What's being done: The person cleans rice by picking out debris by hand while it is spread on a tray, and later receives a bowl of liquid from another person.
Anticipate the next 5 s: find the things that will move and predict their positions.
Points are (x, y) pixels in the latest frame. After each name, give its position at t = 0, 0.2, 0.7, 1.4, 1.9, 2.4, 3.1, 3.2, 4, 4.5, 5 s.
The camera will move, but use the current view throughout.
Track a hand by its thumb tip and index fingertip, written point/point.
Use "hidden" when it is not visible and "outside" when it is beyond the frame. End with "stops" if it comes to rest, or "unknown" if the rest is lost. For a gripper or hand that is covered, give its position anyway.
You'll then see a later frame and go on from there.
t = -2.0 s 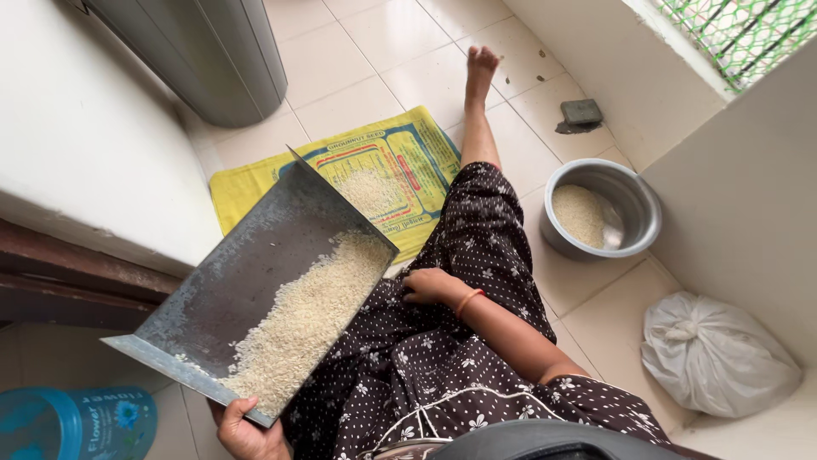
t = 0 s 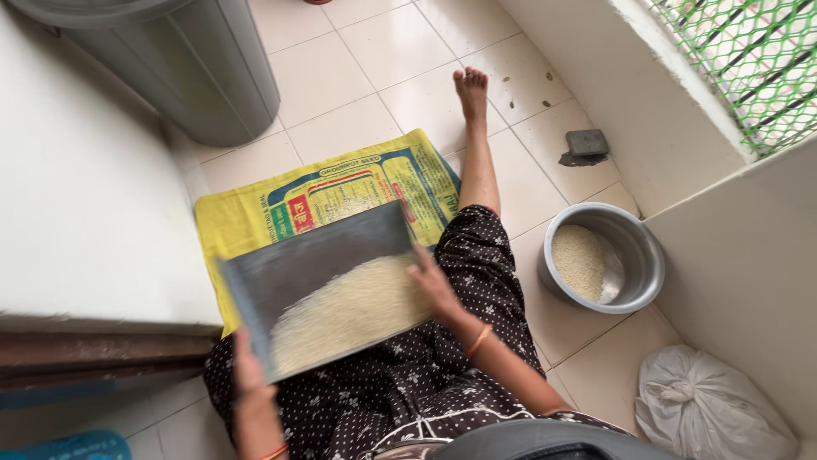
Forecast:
dark metal winnowing tray: (327, 289) (329, 278) (301, 295) (321, 290) (310, 302) (364, 289) (320, 312) (307, 317) (378, 277) (388, 303) (380, 295)
left hand: (247, 342)/(255, 315) (248, 312)/(261, 303) (221, 328)/(238, 318) (238, 326)/(256, 315) (225, 338)/(247, 322) (278, 329)/(286, 317) (231, 351)/(254, 335) (220, 355)/(249, 339) (296, 319)/(308, 307) (307, 319)/(314, 314) (293, 258)/(299, 248)
right hand: (416, 266)/(422, 238) (419, 269)/(422, 237) (397, 275)/(396, 240) (418, 283)/(417, 246) (410, 283)/(408, 250) (448, 275)/(449, 245) (412, 284)/(410, 255) (405, 291)/(403, 260) (459, 261)/(460, 237) (474, 280)/(472, 254) (457, 277)/(455, 254)

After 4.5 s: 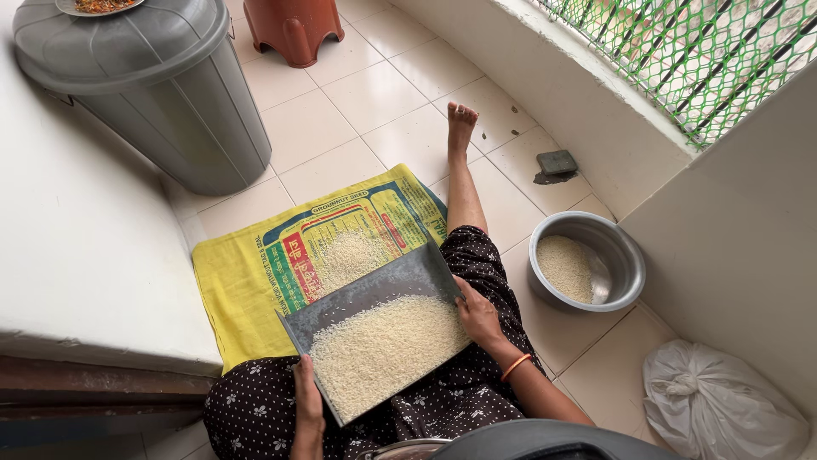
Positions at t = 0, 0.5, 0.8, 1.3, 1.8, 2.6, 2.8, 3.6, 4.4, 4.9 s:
dark metal winnowing tray: (379, 331) (370, 324) (378, 319) (389, 323) (392, 320) stops
left hand: (301, 356)/(308, 352) (284, 297)/(289, 288) (292, 299)/(292, 291) (294, 296)/(299, 294) (294, 293)/(304, 294) (301, 293)/(302, 288) (287, 291)/(301, 289) (301, 295)/(302, 286) (309, 304)/(302, 286) (307, 309)/(303, 285)
right hand: (458, 298)/(453, 274) (442, 298)/(438, 276) (443, 292)/(441, 267) (326, 330)/(313, 311) (330, 333)/(326, 334) (343, 350)/(342, 343) (341, 335)/(337, 337) (338, 317)/(330, 314) (353, 323)/(352, 321) (353, 274)/(337, 274)

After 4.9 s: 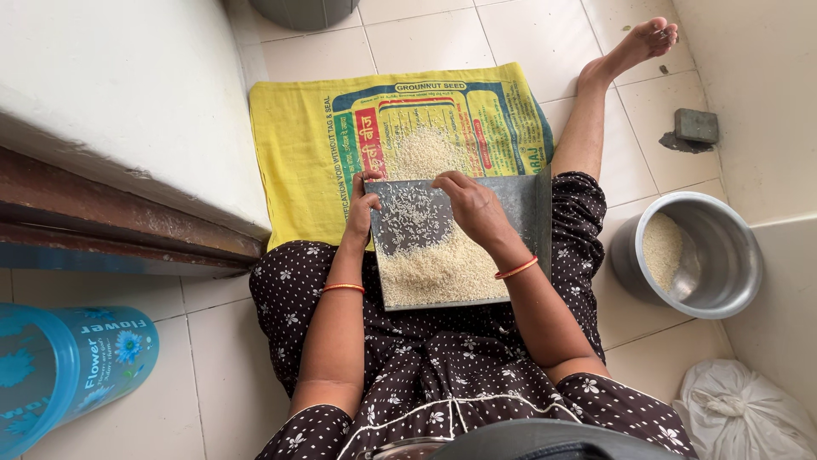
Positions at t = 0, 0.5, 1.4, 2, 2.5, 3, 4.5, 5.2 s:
right hand: (453, 190)/(435, 184) (466, 213)/(453, 209) (435, 256)/(434, 255) (449, 189)/(436, 182) (452, 198)/(439, 196) (440, 200)/(440, 200) (492, 174)/(489, 169) (460, 230)/(454, 227)

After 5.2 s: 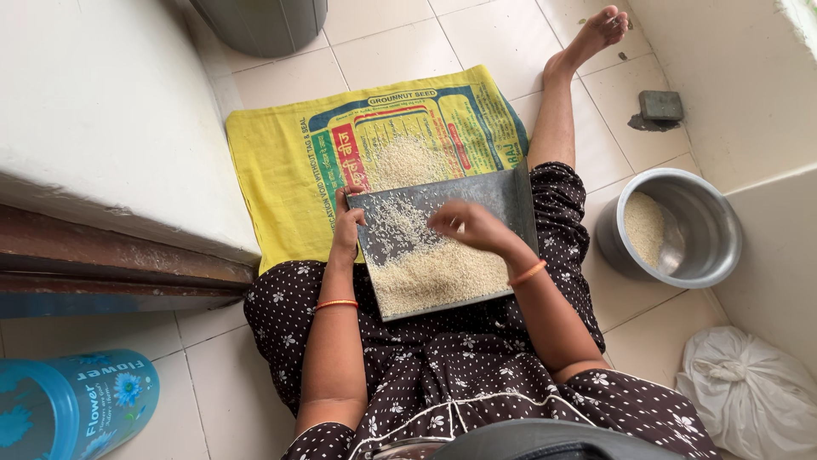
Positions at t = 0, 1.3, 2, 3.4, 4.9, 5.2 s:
right hand: (442, 236)/(436, 233) (711, 457)/(685, 453) (430, 223)/(425, 208) (423, 202)/(417, 196) (415, 244)/(408, 253) (424, 217)/(416, 214)

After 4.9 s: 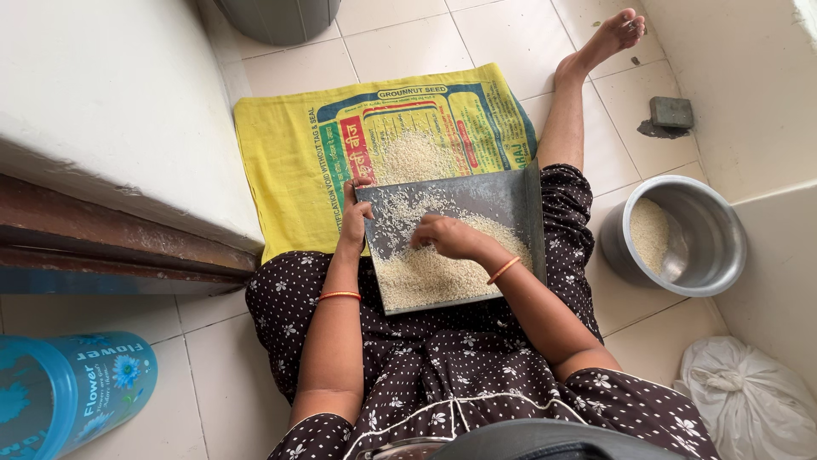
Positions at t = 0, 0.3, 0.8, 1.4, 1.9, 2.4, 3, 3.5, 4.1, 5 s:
right hand: (424, 237)/(416, 245) (435, 210)/(426, 207) (424, 214)/(428, 214) (435, 216)/(426, 216) (434, 218)/(422, 216) (429, 218)/(428, 214) (424, 216)/(432, 217) (424, 228)/(425, 227) (425, 215)/(428, 215) (516, 164)/(514, 166)

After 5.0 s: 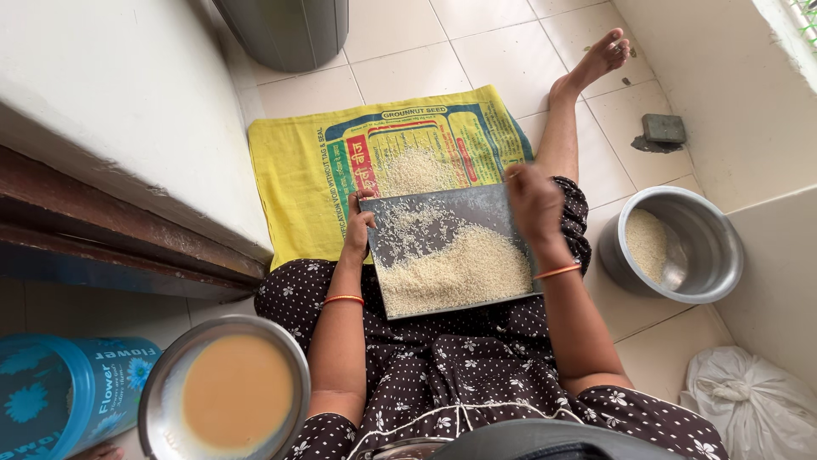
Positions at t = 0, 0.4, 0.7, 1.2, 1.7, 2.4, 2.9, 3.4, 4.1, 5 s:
dark metal winnowing tray: (451, 250) (449, 251) (448, 248) (424, 212) (418, 217) (421, 214) (421, 229) (437, 237) stops
small steel bowl of tea: (225, 394) (225, 394) (225, 394) (225, 394) (225, 394) (225, 394) (225, 394) (276, 390) (347, 285) (437, 187)
left hand: (371, 222)/(373, 196) (370, 222)/(371, 196) (369, 220)/(369, 190) (371, 206)/(353, 195) (364, 201)/(346, 202) (362, 203)/(364, 191) (252, 441)/(268, 407) (260, 454)/(268, 429) (303, 326)/(320, 303) (391, 185)/(394, 170)
right hand: (511, 173)/(510, 175) (501, 198)/(511, 171) (526, 210)/(535, 191) (496, 176)/(502, 159) (472, 181)/(484, 162) (395, 204)/(387, 193) (328, 256)/(290, 260) (317, 307)/(285, 302) (393, 239)/(362, 230) (477, 176)/(461, 165)

